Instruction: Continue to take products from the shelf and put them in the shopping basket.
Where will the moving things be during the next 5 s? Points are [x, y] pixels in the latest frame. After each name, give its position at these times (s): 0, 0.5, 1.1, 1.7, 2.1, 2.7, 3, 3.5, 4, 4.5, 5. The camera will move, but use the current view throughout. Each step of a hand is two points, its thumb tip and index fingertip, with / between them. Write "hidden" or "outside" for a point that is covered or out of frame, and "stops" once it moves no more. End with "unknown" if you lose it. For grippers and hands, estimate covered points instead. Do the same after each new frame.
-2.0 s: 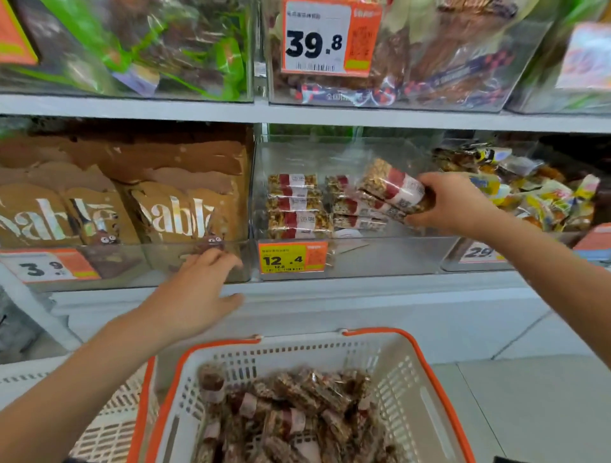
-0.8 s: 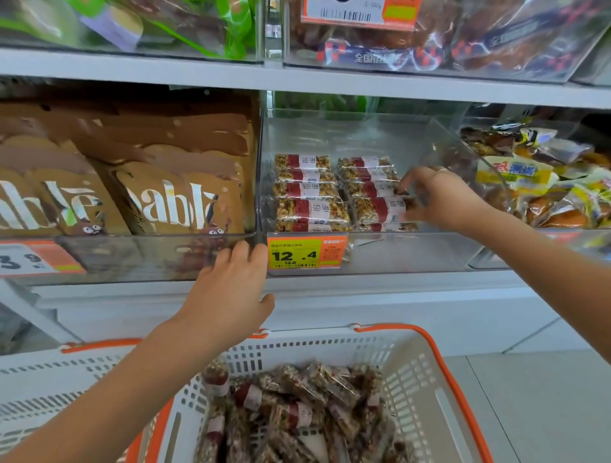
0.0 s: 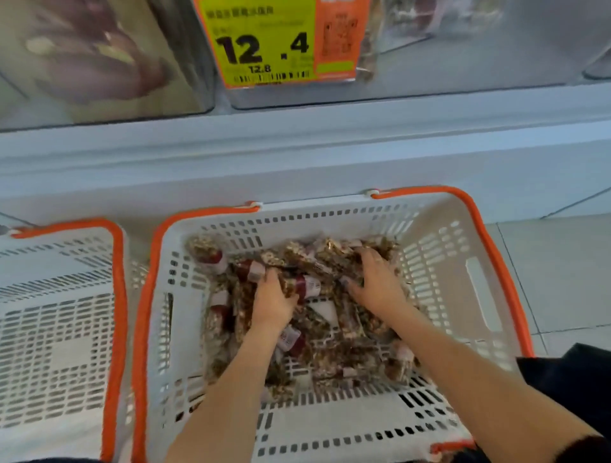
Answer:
wrapped snack bar with red label: [302, 286] [302, 301] [274, 350] outside outside [463, 45] stops
wrapped snack bar with red label: [342, 261] [321, 275] [295, 336] hidden outside [484, 5] stops
wrapped snack bar with red label: hidden hidden hidden hidden hidden [277, 364] [277, 364] [277, 364] [277, 364] [289, 340] [290, 348]
left hand: [300, 291]/[281, 270] [295, 291]/[289, 282] [246, 308]/[271, 301] [191, 95]/[193, 53] [242, 79]/[233, 48] [261, 99]/[232, 60] [264, 100]/[233, 62] [264, 154]/[248, 120] [276, 340]/[274, 318] [290, 325]/[295, 311] [277, 329]/[274, 301]
right hand: [346, 277]/[359, 248] [328, 299]/[345, 278] [290, 375]/[286, 293] outside [488, 24]/outside outside [489, 7]/outside outside [368, 347]/[383, 315] [337, 333]/[365, 309] [383, 315]/[385, 319]

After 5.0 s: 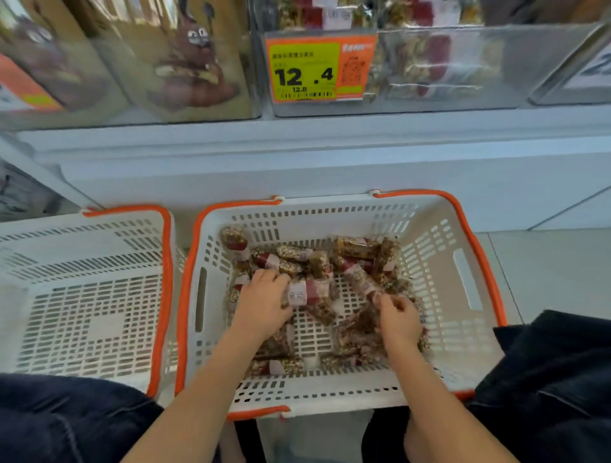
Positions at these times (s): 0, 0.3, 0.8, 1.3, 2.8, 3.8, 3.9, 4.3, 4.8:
wrapped snack bar with red label: [307, 292] [294, 327] [308, 369] [303, 321] [374, 449] outside outside outside outside
wrapped snack bar with red label: [366, 284] [371, 291] [368, 294] [368, 257] [349, 256] outside outside outside outside
left hand: [291, 302]/[289, 279] [296, 317]/[285, 289] [319, 313]/[313, 272] [309, 285]/[287, 259] [323, 285]/[320, 230] [350, 66]/[354, 31] [341, 89]/[350, 66] [336, 90]/[350, 66] [344, 93]/[358, 70]
right hand: [381, 295]/[383, 300] [400, 290]/[395, 302] [411, 257]/[391, 275] [381, 274]/[375, 259] [383, 294]/[375, 235] outside outside outside outside

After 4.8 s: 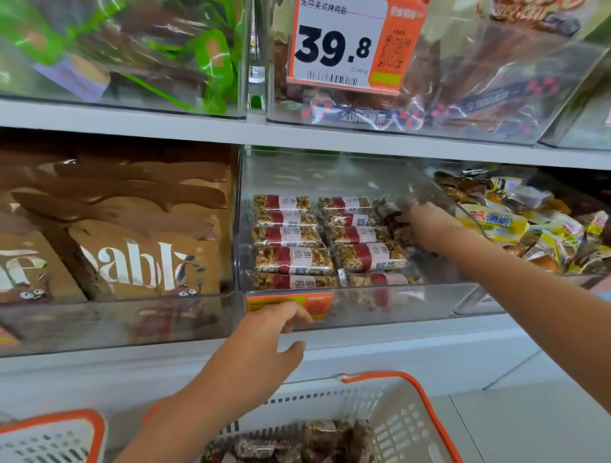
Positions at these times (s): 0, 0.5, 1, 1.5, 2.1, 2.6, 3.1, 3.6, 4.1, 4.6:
left hand: [311, 333]/[321, 316] [313, 338]/[322, 320] [315, 347]/[324, 326] [310, 345]/[316, 314] [278, 376]/[287, 340] outside outside outside outside outside
right hand: [420, 227]/[405, 217] [414, 226]/[398, 204] [413, 232]/[401, 223] [407, 232]/[400, 210] [441, 269]/[450, 234] outside outside outside outside outside

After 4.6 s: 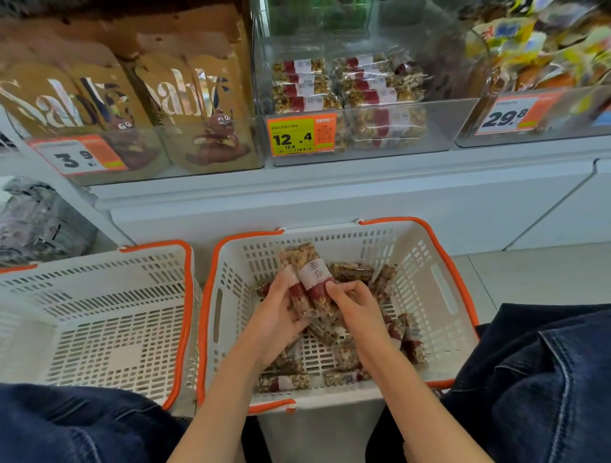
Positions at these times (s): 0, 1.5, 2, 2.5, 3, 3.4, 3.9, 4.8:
wrapped snack bar with red label: [295, 289] [347, 166] [434, 78] [432, 95] [437, 117] stops
wrapped snack bar with red label: [314, 277] [354, 146] [441, 58] [435, 79] [429, 96] stops
wrapped snack bar with red label: hidden hidden hidden hidden hidden hidden [359, 333] [354, 290]
left hand: [303, 274]/[309, 264] [321, 117]/[326, 130] [309, 138]/[311, 130] [303, 147]/[310, 132] [309, 154]/[314, 139] [302, 171]/[305, 155] [284, 327]/[280, 312] [309, 322]/[304, 316]
right hand: [324, 282]/[331, 294] [380, 167]/[372, 128] [449, 61]/[453, 32] [423, 95]/[430, 77] [454, 100]/[440, 79] [444, 76]/[441, 64] [365, 336]/[362, 310] [357, 285]/[372, 275]

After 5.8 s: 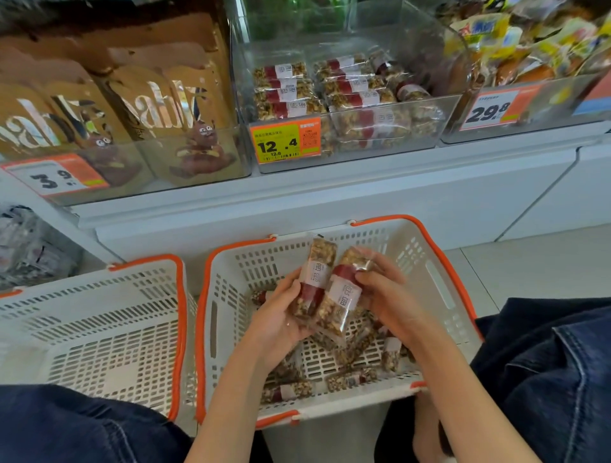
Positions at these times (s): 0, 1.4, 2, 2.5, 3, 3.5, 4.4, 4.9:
wrapped snack bar with red label: [313, 278] [286, 273] [287, 225] [290, 45] [272, 62] [272, 57] [276, 65] [271, 61]
wrapped snack bar with red label: [342, 295] [303, 262] [289, 210] [293, 21] [270, 42] [268, 34] [274, 42] [265, 38]
left hand: [302, 283]/[313, 268] [309, 259]/[287, 254] [300, 205]/[305, 215] [243, 137]/[246, 134] [234, 134]/[240, 139] [235, 144]/[244, 137] [244, 154]/[252, 146] [243, 154]/[252, 145]
right hand: [352, 276]/[347, 250] [321, 272]/[326, 236] [315, 224]/[278, 185] [312, 54]/[310, 12] [294, 58]/[280, 27] [283, 48]/[285, 23] [291, 65]/[288, 32] [280, 42]/[286, 33]

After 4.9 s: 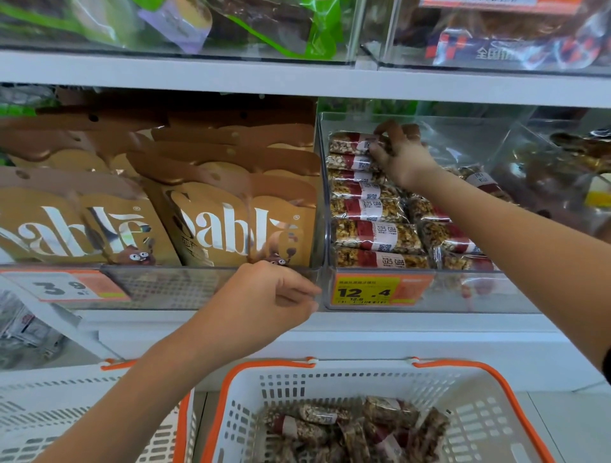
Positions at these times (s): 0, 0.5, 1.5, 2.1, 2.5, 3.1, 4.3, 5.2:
wrapped snack bar with red label: hidden hidden outside outside outside outside outside [421, 226]
wrapped snack bar with red label: hidden hidden outside outside outside outside outside [428, 175]
left hand: [316, 300]/[329, 287] [315, 299]/[328, 287] [324, 321]/[330, 304] outside outside outside/[275, 458] outside [340, 328]/[341, 298]
right hand: [369, 146]/[375, 135] [373, 144]/[377, 127] [417, 224]/[437, 196] outside outside outside outside [433, 224]/[437, 158]

